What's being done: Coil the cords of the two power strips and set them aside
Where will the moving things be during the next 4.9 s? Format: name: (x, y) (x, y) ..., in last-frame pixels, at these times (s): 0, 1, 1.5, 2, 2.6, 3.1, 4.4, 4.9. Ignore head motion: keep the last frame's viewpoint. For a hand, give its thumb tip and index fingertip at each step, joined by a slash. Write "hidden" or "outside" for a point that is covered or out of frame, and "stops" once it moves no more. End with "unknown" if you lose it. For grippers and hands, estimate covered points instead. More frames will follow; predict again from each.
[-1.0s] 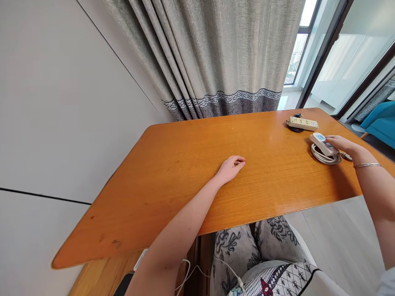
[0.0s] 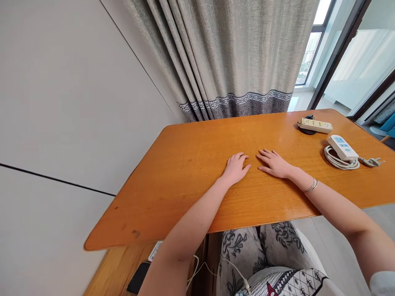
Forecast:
white power strip with blue sockets: (343, 147) (343, 147) (343, 147) (343, 147) (343, 147) (343, 147) (355, 129) (390, 143)
left hand: (249, 165)/(249, 158) (250, 165)/(249, 158) (250, 166)/(249, 158) (250, 166)/(249, 158) (251, 165)/(249, 157) (249, 162)/(247, 157) (262, 175)/(264, 166) (190, 160)/(191, 153)
right hand: (258, 168)/(255, 156) (259, 169)/(255, 156) (259, 169)/(256, 156) (259, 168)/(256, 156) (259, 168)/(256, 156) (274, 158)/(272, 147) (334, 138)/(341, 136) (363, 144)/(383, 143)

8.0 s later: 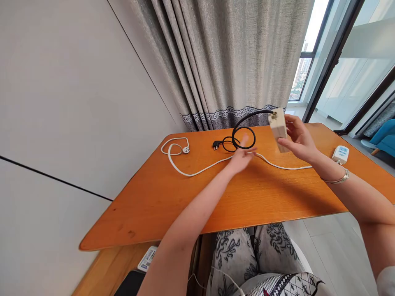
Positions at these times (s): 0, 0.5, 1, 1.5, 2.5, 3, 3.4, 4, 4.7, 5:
white power strip with blue sockets: (340, 155) (340, 155) (340, 155) (340, 155) (340, 155) (311, 159) (286, 163) (288, 165) (255, 179) (240, 154)
cream power strip with black cord: (279, 130) (332, 155) (358, 171) (356, 167) (365, 165) (353, 165) (300, 175) (303, 173) (245, 210) (236, 179)
left hand: (256, 152)/(252, 133) (211, 135)/(203, 116) (159, 113)/(171, 115) (193, 156)/(196, 160) (238, 169)/(240, 153) (236, 152)/(233, 152) (255, 162)/(267, 151) (288, 182)/(280, 184) (238, 163)/(238, 167) (225, 130)/(225, 137)
right hand: (277, 140)/(277, 116) (329, 161)/(331, 148) (359, 175)/(356, 164) (365, 170)/(352, 164) (255, 161)/(255, 159) (250, 99)/(261, 100) (231, 58)/(247, 67) (263, 63)/(274, 63) (308, 115)/(310, 112) (292, 142)/(292, 143)

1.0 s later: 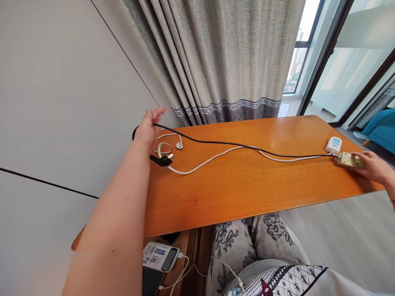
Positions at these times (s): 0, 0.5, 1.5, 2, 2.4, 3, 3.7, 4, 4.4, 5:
white power strip with blue sockets: (334, 146) (334, 146) (334, 146) (306, 151) (281, 156) (283, 157) (251, 172) (236, 148) (235, 144) (228, 138)
cream power strip with black cord: (350, 160) (348, 157) (357, 154) (345, 154) (295, 166) (298, 164) (242, 202) (232, 173) (233, 166) (235, 159)
left hand: (145, 105)/(160, 108) (186, 151)/(190, 155) (233, 163)/(235, 147) (230, 146)/(228, 146) (249, 154)/(262, 143) (283, 173)/(276, 176) (233, 156)/(233, 161) (218, 123)/(219, 130) (212, 115)/(217, 126) (218, 107)/(222, 120)
right hand: (350, 164)/(348, 154) (357, 159)/(344, 154) (251, 154)/(250, 152) (242, 89)/(254, 89) (220, 42)/(238, 52) (256, 49)/(267, 48) (303, 106)/(304, 103) (287, 134)/(287, 135) (283, 152)/(285, 153) (265, 147)/(262, 150)

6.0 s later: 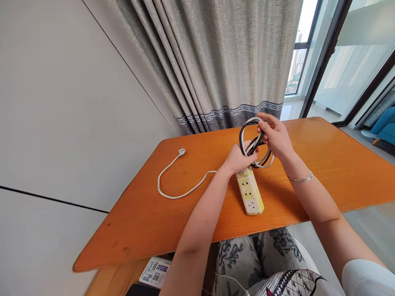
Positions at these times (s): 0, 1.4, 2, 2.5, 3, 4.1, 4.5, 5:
white power strip with blue sockets: hidden hidden hidden (253, 157) hidden (268, 164) (272, 178) (286, 151)
cream power strip with black cord: (250, 192) (250, 188) (251, 198) (263, 190) (258, 184) (261, 189) (257, 202) (275, 172)
left hand: (258, 156)/(256, 153) (250, 151)/(253, 146) (260, 157)/(262, 154) (247, 137)/(250, 140) (262, 161)/(253, 130) (256, 156)/(257, 130) (239, 135)/(258, 141) (242, 169)/(241, 164)
right hand: (255, 119)/(254, 119) (252, 139)/(257, 127) (255, 149)/(256, 140) (252, 138)/(246, 135) (257, 128)/(256, 131) (273, 129)/(264, 126) (264, 160)/(253, 154) (322, 105)/(316, 99)

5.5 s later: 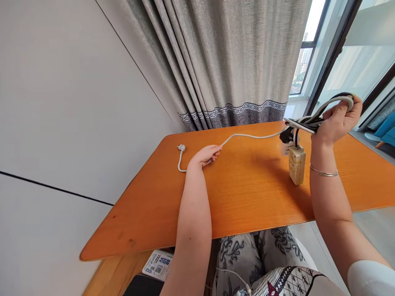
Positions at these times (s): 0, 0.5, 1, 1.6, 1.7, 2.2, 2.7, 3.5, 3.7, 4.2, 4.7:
white power strip with blue sockets: (286, 149) (277, 184) (282, 184) (268, 165) (269, 163) (258, 170) (207, 158) (168, 164) stops
cream power strip with black cord: (297, 164) (277, 191) (281, 191) (285, 186) (283, 185) (250, 166) (199, 158) (179, 170) stops
left hand: (225, 147)/(219, 151) (246, 128)/(242, 127) (251, 143)/(267, 149) (267, 174)/(285, 164) (269, 177)/(286, 170) (258, 169)/(258, 153) (204, 155)/(203, 152) (185, 162)/(172, 152) (207, 160)/(200, 145) (250, 163)/(246, 156) (248, 163)/(245, 156)
right hand: (348, 97)/(340, 99) (262, 134)/(255, 140) (265, 131)/(254, 133) (310, 108)/(306, 98) (314, 109)/(311, 100) (283, 125)/(288, 120) (255, 145)/(256, 142) (252, 150)/(253, 149) (252, 150)/(252, 149) (253, 153)/(251, 148) (252, 155)/(250, 153)

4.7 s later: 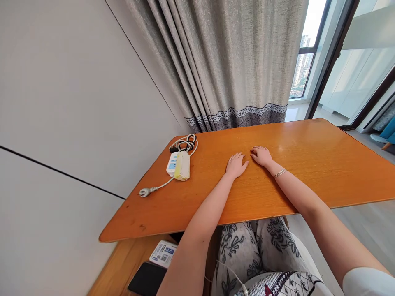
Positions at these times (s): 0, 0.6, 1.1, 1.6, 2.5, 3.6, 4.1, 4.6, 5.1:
left hand: (247, 161)/(245, 155) (241, 158)/(242, 156) (237, 164)/(238, 164) (234, 169)/(235, 168) (232, 174)/(234, 173) (229, 172)/(228, 165) (187, 166)/(167, 162) (184, 162)/(169, 159) (187, 160)/(173, 159)
right hand: (251, 154)/(250, 152) (253, 155)/(253, 155) (256, 163)/(258, 159) (260, 167)/(263, 164) stops

